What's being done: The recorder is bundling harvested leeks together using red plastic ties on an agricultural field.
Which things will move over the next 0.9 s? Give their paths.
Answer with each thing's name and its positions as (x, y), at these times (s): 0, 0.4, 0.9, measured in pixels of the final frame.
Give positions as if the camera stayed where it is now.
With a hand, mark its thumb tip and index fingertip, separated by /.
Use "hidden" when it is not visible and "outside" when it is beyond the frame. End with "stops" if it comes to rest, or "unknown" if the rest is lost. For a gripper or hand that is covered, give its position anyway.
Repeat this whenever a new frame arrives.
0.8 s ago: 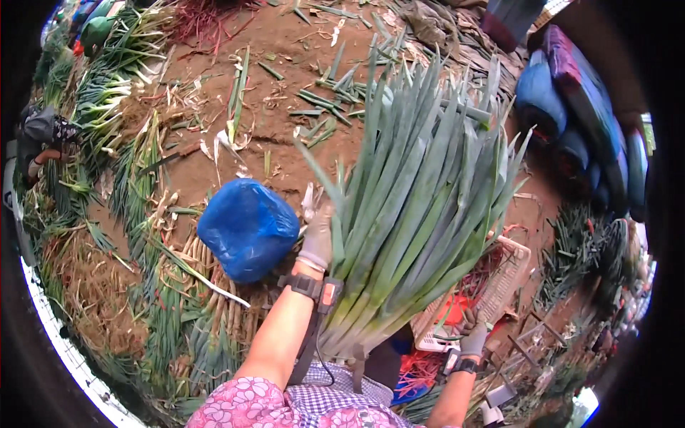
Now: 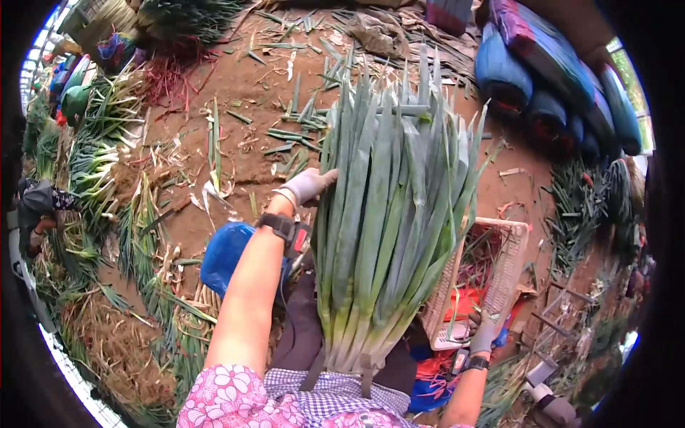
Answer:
left hand: (334, 171)/(320, 188) (336, 175)/(322, 171) (301, 191)/(301, 189)
right hand: (481, 308)/(474, 310) (478, 300)/(470, 297) (476, 278)/(464, 279)

